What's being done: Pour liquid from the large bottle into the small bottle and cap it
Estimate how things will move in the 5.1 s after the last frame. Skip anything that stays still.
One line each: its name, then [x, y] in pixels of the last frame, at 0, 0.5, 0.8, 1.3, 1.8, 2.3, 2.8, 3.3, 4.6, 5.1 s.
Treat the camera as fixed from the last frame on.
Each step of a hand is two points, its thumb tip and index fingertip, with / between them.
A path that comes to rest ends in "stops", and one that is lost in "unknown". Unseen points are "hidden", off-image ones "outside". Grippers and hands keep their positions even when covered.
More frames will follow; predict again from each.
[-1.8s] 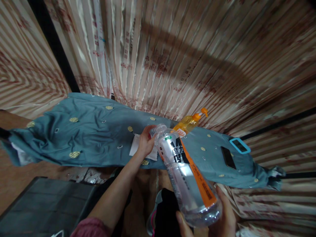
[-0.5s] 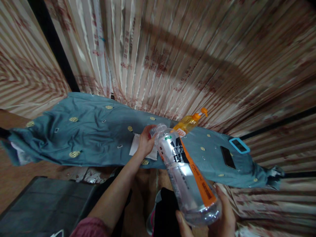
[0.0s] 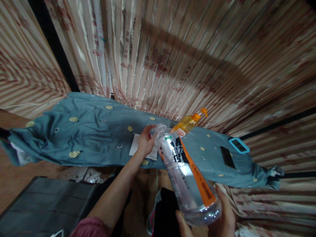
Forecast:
right hand: [181, 210]/[222, 192] [187, 200]/[224, 192] [185, 206]/[223, 194] [180, 208]/[222, 190] [180, 208]/[222, 190] [180, 211]/[222, 191] [179, 209]/[223, 190] [181, 207]/[222, 191] [182, 208]/[223, 193] [180, 210]/[223, 191]

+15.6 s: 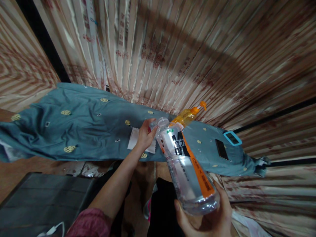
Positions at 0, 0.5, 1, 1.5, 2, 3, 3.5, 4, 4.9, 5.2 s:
right hand: [179, 198]/[220, 186] [180, 195]/[221, 183] [180, 196]/[221, 183] [180, 197]/[220, 181] stops

